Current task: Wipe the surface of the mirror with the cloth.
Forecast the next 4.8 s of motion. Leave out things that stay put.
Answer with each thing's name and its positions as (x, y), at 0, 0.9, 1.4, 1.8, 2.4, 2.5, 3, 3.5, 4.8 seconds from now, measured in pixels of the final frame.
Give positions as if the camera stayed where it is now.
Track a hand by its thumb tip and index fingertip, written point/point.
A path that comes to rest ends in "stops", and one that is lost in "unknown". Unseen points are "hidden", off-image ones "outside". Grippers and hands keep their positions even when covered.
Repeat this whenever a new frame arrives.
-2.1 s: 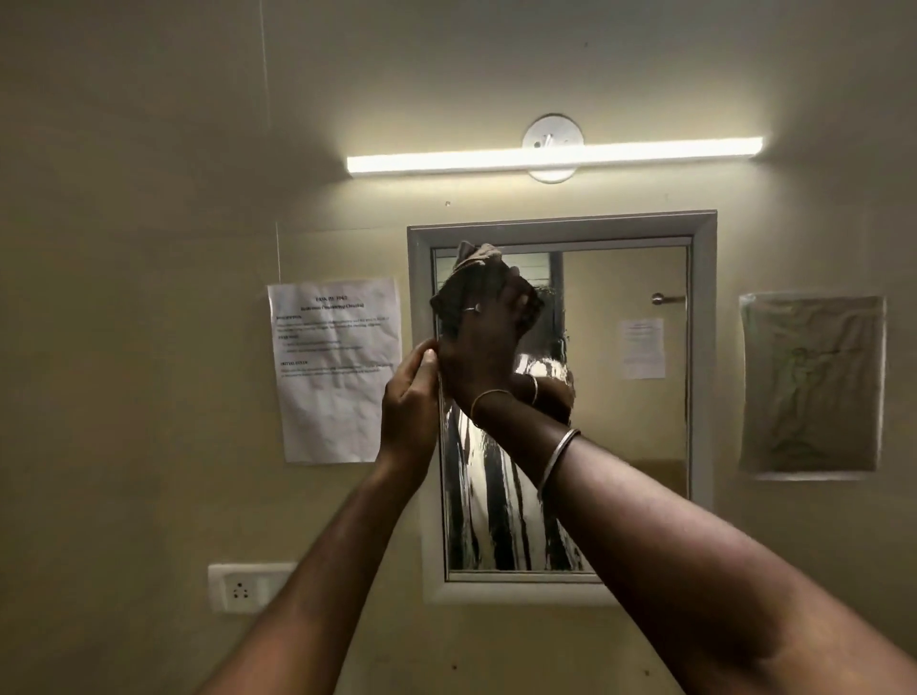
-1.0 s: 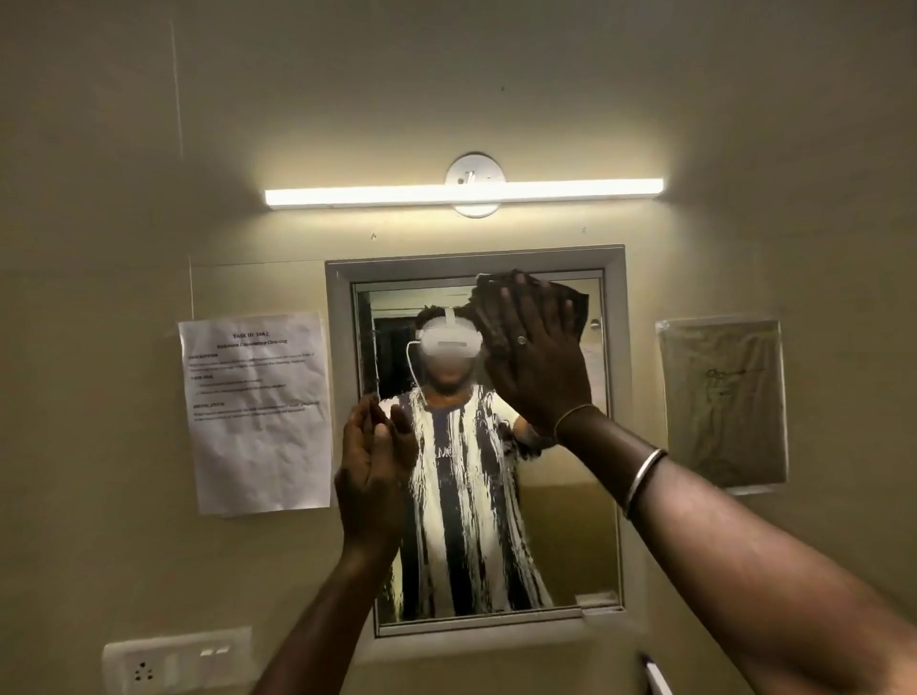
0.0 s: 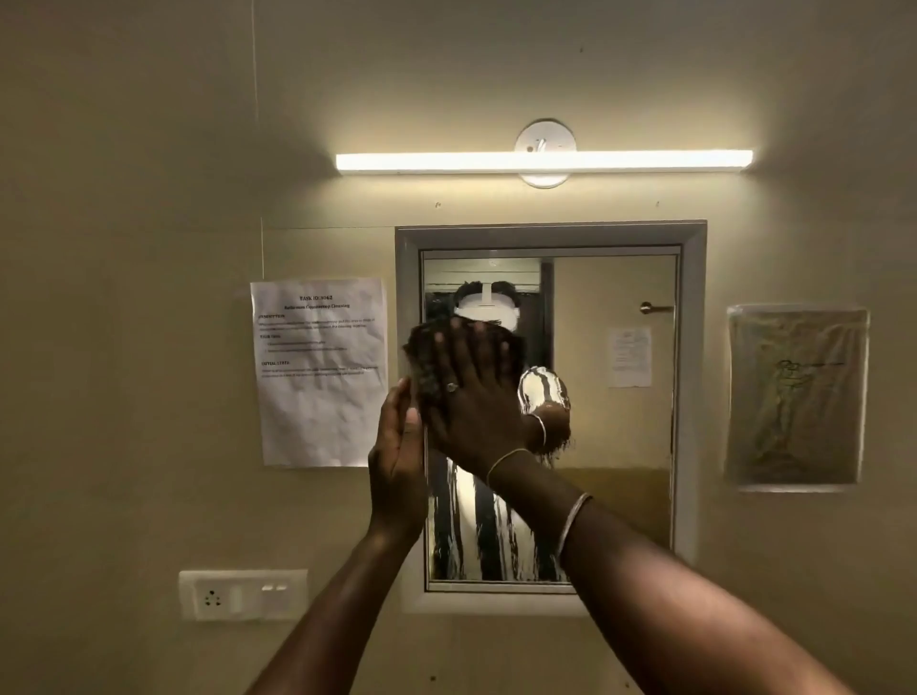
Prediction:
dark checked cloth: (463, 355) (630, 406) (459, 438) (554, 470) (571, 488) (522, 488) (476, 537) (601, 543) (420, 502)
left hand: (410, 409)/(405, 378) (432, 454)/(425, 416) (410, 473)/(408, 439) (450, 514)/(440, 478) (429, 540)/(423, 504) (417, 543)/(415, 506) (442, 588)/(440, 559) (457, 585)/(457, 551) (347, 550)/(348, 520)
right hand: (424, 394)/(442, 334) (573, 423)/(634, 387) (425, 481)/(437, 423) (522, 510)/(534, 456) (513, 507)/(567, 466) (470, 519)/(505, 468) (464, 590)/(453, 535) (548, 559)/(600, 527) (393, 551)/(392, 491)

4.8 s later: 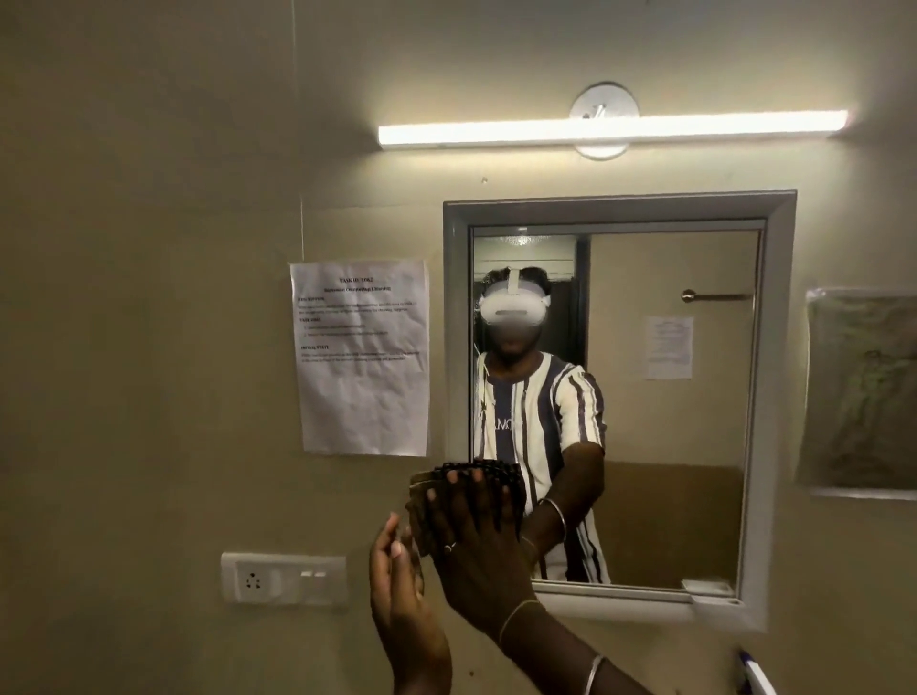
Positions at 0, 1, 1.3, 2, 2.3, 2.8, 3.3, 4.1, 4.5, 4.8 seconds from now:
dark checked cloth: (466, 497) (469, 219) (477, 215) (640, 211) (723, 224) (764, 289) (746, 443) (743, 602) (720, 617) (637, 590)
left hand: (394, 544)/(394, 513) (429, 369)/(427, 343) (465, 359)/(466, 330) (588, 300)/(580, 272) (658, 293)/(631, 270) (687, 341)/(670, 311) (695, 488)/(693, 455) (677, 582)/(680, 549) (635, 591)/(649, 571) (550, 583)/(571, 572)
right hand: (438, 546)/(437, 484) (427, 268)/(434, 199) (449, 265)/(438, 211) (609, 260)/(607, 203) (685, 268)/(690, 210) (716, 327)/(745, 268) (709, 477)/(753, 426) (726, 634)/(753, 591) (687, 614)/(683, 603) (598, 589)/(650, 590)

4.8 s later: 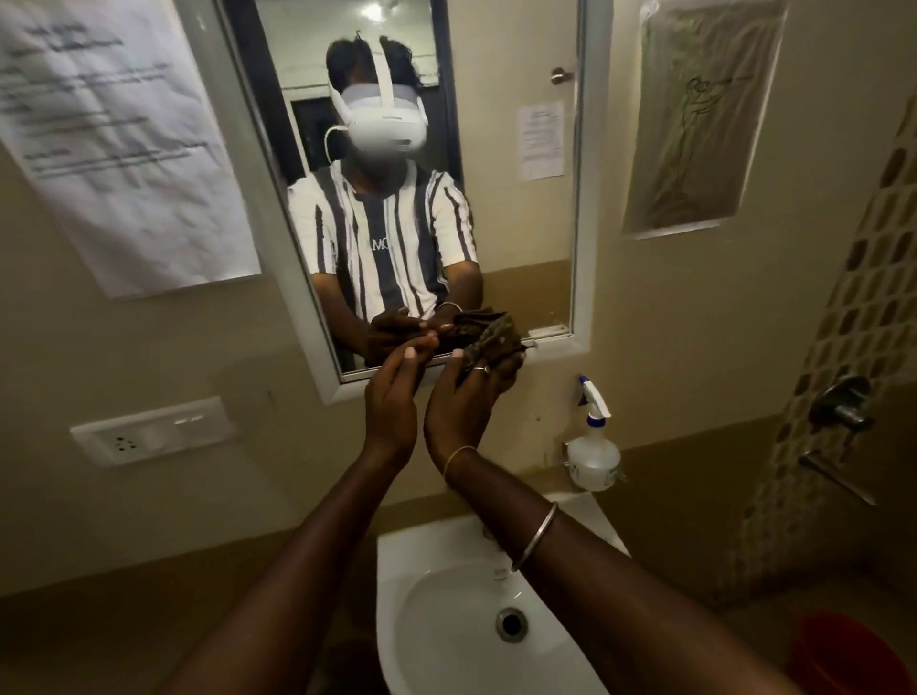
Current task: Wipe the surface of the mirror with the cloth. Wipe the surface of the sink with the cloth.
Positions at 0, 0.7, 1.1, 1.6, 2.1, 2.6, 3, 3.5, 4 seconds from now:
dark checked cloth: (491, 344) (351, 385) (320, 432) (448, 558) (481, 465) (489, 500) (497, 532) (489, 520) (485, 569)
left hand: (411, 354)/(431, 342) (295, 413)/(317, 400) (320, 464)/(340, 448) (425, 556)/(464, 554) (469, 461)/(486, 463) (477, 511)/(488, 509) (486, 546)/(496, 545) (484, 524)/(494, 529) (480, 571)/(491, 579)
right hand: (457, 351)/(504, 342) (322, 414)/(360, 375) (315, 461)/(320, 418) (433, 585)/(444, 545) (482, 481)/(476, 452) (482, 531)/(477, 493) (491, 580)/(491, 521) (482, 561)/(483, 509) (481, 614)/(486, 556)

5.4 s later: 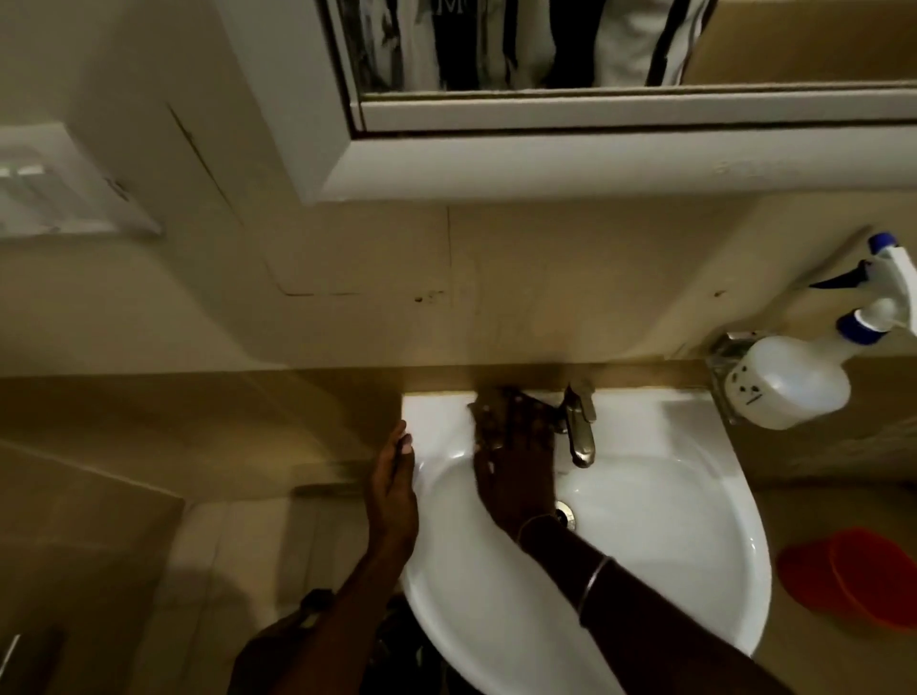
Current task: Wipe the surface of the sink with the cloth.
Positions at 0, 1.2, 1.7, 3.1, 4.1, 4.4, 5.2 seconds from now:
dark checked cloth: (513, 417) (414, 589) (436, 629) (688, 684) (711, 491) (700, 439) (646, 421)
left hand: (406, 448)/(403, 425) (382, 580)/(384, 553) (394, 618)/(396, 590) (643, 674)/(639, 639) (678, 596)/(675, 569) (633, 551)/(634, 532) (573, 509)/(576, 491)
right hand: (482, 450)/(493, 400) (402, 640)/(397, 577) (435, 665)/(429, 597) outside/(663, 657) (699, 526)/(693, 475) (661, 482)/(697, 418) (628, 445)/(632, 406)

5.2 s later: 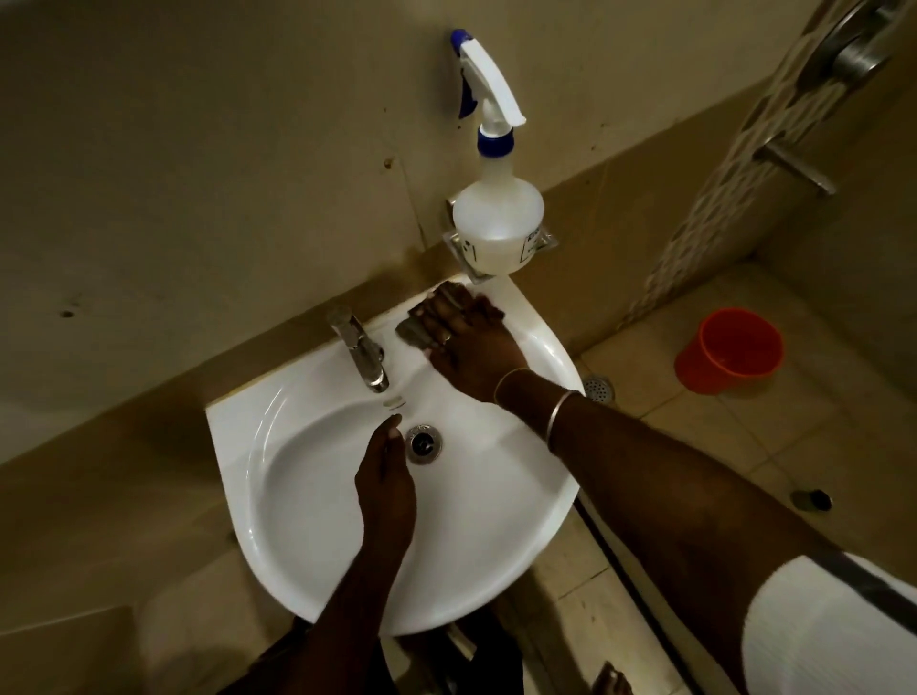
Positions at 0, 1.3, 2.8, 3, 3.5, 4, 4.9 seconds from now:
dark checked cloth: (441, 317) (419, 328) (382, 439) (355, 441) (321, 380) (334, 348) (503, 343)
left hand: (390, 434)/(395, 415) (310, 434)/(314, 410) (349, 426)/(362, 423) (336, 434)/(354, 424) (310, 374)/(307, 365) (323, 347)/(343, 333) (402, 422)/(412, 416)
right hand: (433, 347)/(426, 309) (419, 343)/(414, 326) (396, 431)/(368, 419) (375, 424)/(343, 420) (442, 436)/(423, 436) (446, 454)/(427, 454) (489, 374)/(504, 341)

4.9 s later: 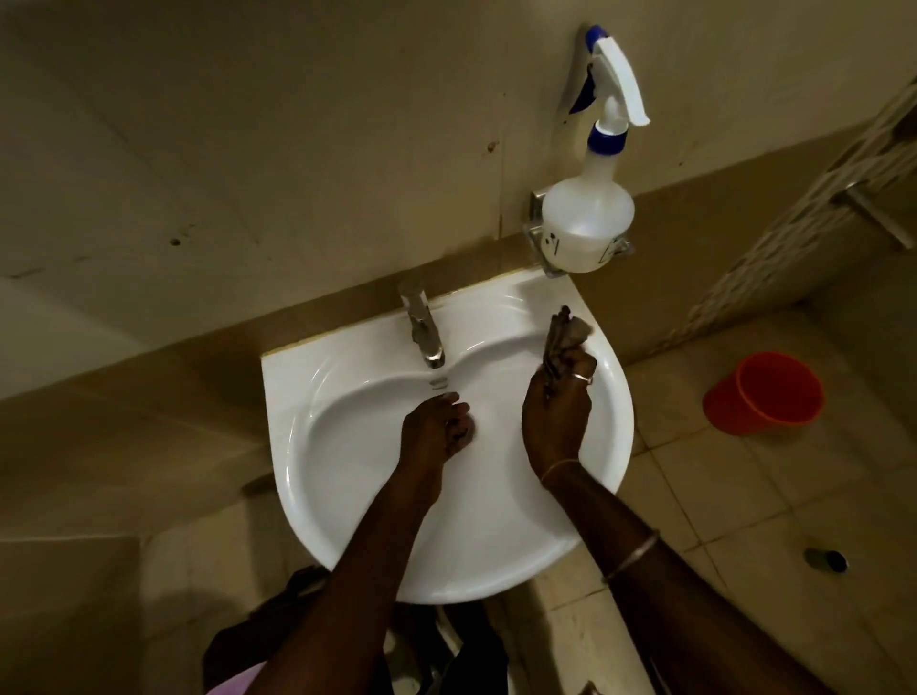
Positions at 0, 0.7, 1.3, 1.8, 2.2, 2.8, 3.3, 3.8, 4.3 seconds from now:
dark checked cloth: (565, 341) (450, 362) (316, 419) (419, 426) (453, 423) (550, 399) (500, 509) (344, 483) (423, 424)
left hand: (449, 402)/(458, 398) (344, 428)/(347, 416) (280, 469)/(296, 457) (304, 490)/(310, 479) (308, 490)/(315, 479) (328, 489)/(336, 476) (312, 505)/(327, 491) (257, 496)/(277, 471) (269, 473)/(281, 451)
right hand: (545, 369)/(566, 339) (411, 383)/(440, 346) (297, 453)/(281, 416) (390, 451)/(399, 414) (418, 446)/(437, 410) (524, 438)/(524, 398) (459, 535)/(477, 514) (299, 505)/(333, 459) (376, 420)/(423, 404)

